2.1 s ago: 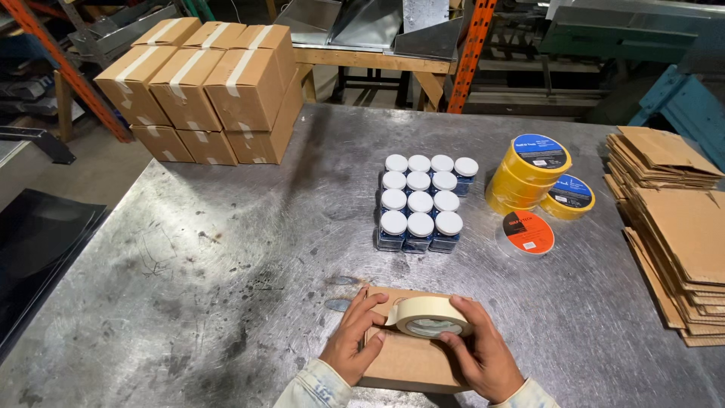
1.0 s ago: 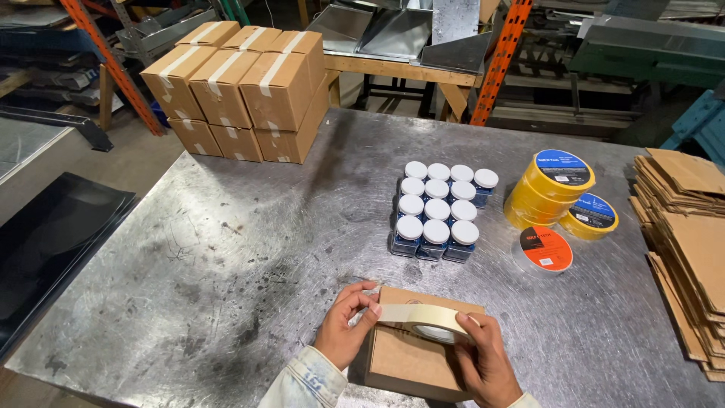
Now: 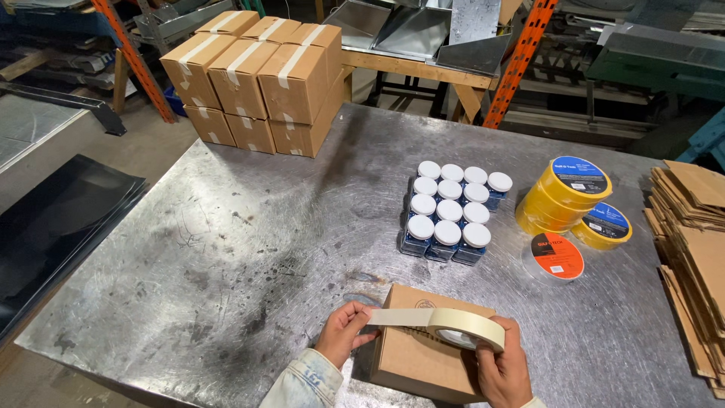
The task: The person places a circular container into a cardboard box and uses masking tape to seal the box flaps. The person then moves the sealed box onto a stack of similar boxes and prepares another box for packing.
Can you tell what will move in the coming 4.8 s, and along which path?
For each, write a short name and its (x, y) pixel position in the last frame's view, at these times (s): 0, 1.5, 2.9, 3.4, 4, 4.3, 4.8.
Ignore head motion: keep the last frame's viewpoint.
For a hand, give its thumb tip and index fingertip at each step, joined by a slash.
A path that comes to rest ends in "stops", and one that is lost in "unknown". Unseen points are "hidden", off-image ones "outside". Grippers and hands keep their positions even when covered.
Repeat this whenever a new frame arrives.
cream masking tape roll: (466, 330) (464, 332) (530, 363) (527, 360) (506, 358) (508, 362) (508, 363)
left hand: (368, 311)/(374, 313) (412, 347)/(411, 287) (409, 345)/(419, 309) (409, 344)/(419, 310) (413, 354)/(446, 321) (514, 355)/(500, 339) (498, 353)/(486, 346)
right hand: (486, 340)/(487, 326) (480, 341)/(480, 330) (511, 346)/(512, 354) (507, 345)/(505, 352) (500, 344)/(486, 341) (493, 350)/(487, 347) (493, 352)/(490, 350)

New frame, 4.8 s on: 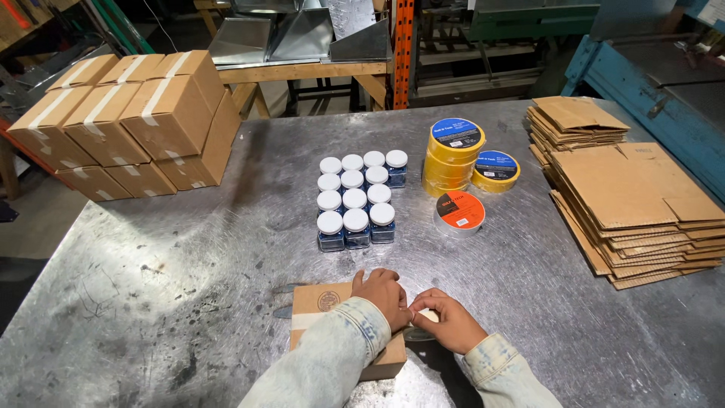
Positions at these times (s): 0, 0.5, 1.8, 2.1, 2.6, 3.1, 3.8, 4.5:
small cardboard box: (346, 326) (344, 328) (350, 329) (339, 325) (343, 322) (342, 278) (355, 313) (359, 298)
cream masking tape roll: (425, 322) (429, 325) (475, 337) stops
left hand: (411, 316)/(402, 313) (407, 316)/(402, 315) (367, 273)/(367, 250) (305, 327)/(287, 294) (307, 333)/(289, 307) (276, 303)/(286, 297) (304, 303)/(307, 294) (370, 325)/(333, 266)
right hand: (411, 317)/(409, 316) (415, 317)/(411, 319) (495, 317)/(502, 302) (390, 328)/(402, 298) (388, 328)/(402, 296) (400, 333)/(416, 296) (408, 311)/(406, 300) (442, 225)/(476, 204)

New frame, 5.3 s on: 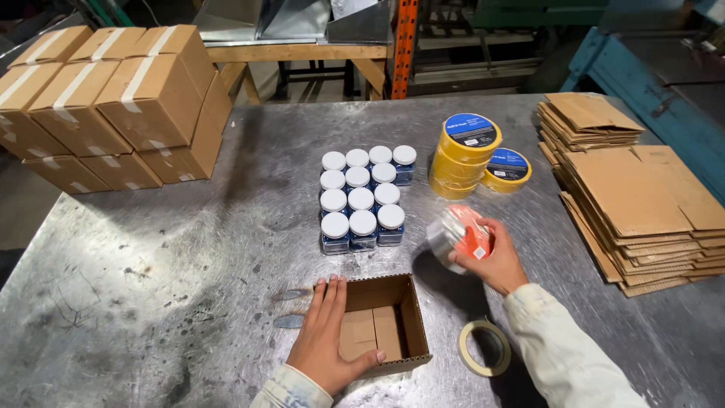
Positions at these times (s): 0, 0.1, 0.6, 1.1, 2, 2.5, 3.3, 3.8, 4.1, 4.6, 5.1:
small cardboard box: (374, 325) (372, 329) (364, 347) (359, 333) (369, 335) (369, 334) (371, 332) (372, 340) (366, 341) stops
cream masking tape roll: (484, 347) (484, 347) (484, 347) (484, 347) (484, 347) (484, 347) (492, 347) (410, 307) (366, 317) (361, 313) (363, 319)
round duct tape pack with orange label: (460, 238) (449, 245) (356, 324) (348, 328) (368, 340) hidden hidden hidden hidden hidden hidden
left hand: (385, 354)/(342, 279) (382, 360)/(335, 275) (370, 368)/(311, 267) (374, 367)/(321, 266) (339, 330)/(335, 319) (347, 336)/(345, 324) (374, 336)/(372, 334) (368, 342)/(363, 307) (361, 345)/(350, 319) (342, 383)/(335, 316) (326, 337)/(331, 326)
right hand: (454, 256)/(477, 224) (446, 287)/(462, 227) (394, 335)/(349, 318) (376, 341)/(352, 336) (406, 361)/(403, 332) (408, 336)/(413, 327) (509, 345)/(519, 352) (437, 318)/(443, 297) (381, 335)/(385, 307) (376, 331)/(373, 300) (384, 331)/(373, 308)

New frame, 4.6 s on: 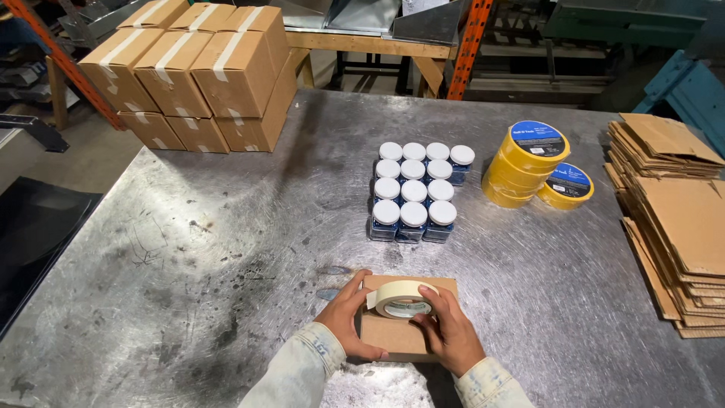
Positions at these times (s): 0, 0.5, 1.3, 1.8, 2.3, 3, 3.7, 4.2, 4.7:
cream masking tape roll: (406, 299) (405, 306) (408, 305) (410, 307) (405, 311) (411, 307) (499, 307) (490, 315) (481, 320)
left hand: (382, 359)/(381, 297) (371, 314)/(375, 305) (356, 302)/(350, 309) (350, 303)/(350, 311) (358, 305)/(358, 311) (378, 360)/(389, 287) (385, 336)/(389, 292) stops
right hand: (418, 319)/(420, 288) (424, 321)/(419, 296) (415, 318)/(423, 293) (428, 313)/(425, 303) (422, 314)/(420, 304) (428, 309)/(424, 300) (476, 296)/(480, 299) (469, 307)/(478, 311) (465, 305)/(463, 306)

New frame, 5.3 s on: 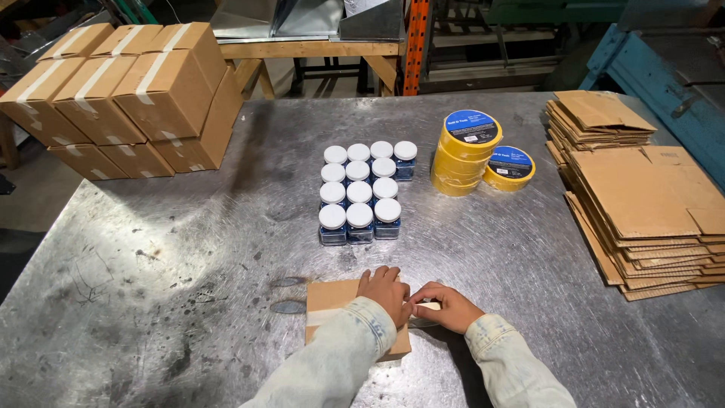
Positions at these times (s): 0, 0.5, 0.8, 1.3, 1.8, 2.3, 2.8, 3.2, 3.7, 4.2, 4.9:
small cardboard box: (353, 317) (351, 319) (351, 318) (353, 317) (353, 318) (356, 318) (354, 319) (356, 320) (356, 321) (357, 310) (276, 310)
cream masking tape roll: (426, 312) (426, 314) (431, 317) (449, 347) (447, 343) (454, 345) stops
left hand: (413, 304)/(406, 299) (412, 304)/(406, 308) (408, 303)/(404, 308) (407, 310)/(418, 271) (406, 289)/(409, 259) (326, 315)/(307, 285) (329, 307)/(307, 283) (310, 307)/(307, 287) (301, 310)/(308, 294) (295, 305)/(317, 303) (201, 332)/(218, 323)
right hand: (413, 311)/(407, 306) (414, 311)/(412, 306) (419, 313)/(414, 310) (455, 315)/(451, 316) (444, 309)/(441, 307) (402, 302)/(402, 304) (370, 305)/(405, 291) (397, 301)/(401, 292) (405, 305)/(399, 298) (408, 312)/(392, 303) (338, 280)/(317, 272)

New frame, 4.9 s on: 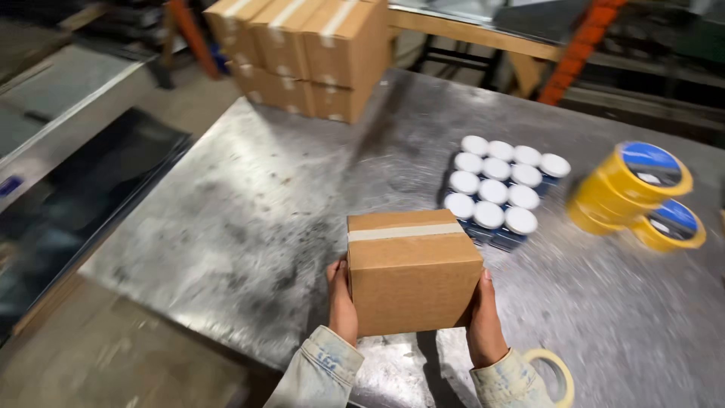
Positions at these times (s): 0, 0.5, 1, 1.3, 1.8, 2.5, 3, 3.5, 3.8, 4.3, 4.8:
small cardboard box: (410, 272) (241, 339) outside outside outside outside (39, 90) (162, 93) (206, 119) (239, 120) (307, 126)
left hand: (339, 264)/(349, 262) (151, 377)/(179, 345) outside outside outside outside (37, 69)/(79, 79) (177, 76)/(197, 82) (234, 108)/(250, 117) (239, 96)/(263, 107) (302, 110)/(321, 112)
right hand: (488, 270)/(458, 253) (312, 301)/(285, 296) outside outside outside outside (7, 86)/(55, 91) (129, 97)/(161, 100) (149, 106)/(187, 122) (199, 124)/(223, 146) (278, 134)/(298, 152)

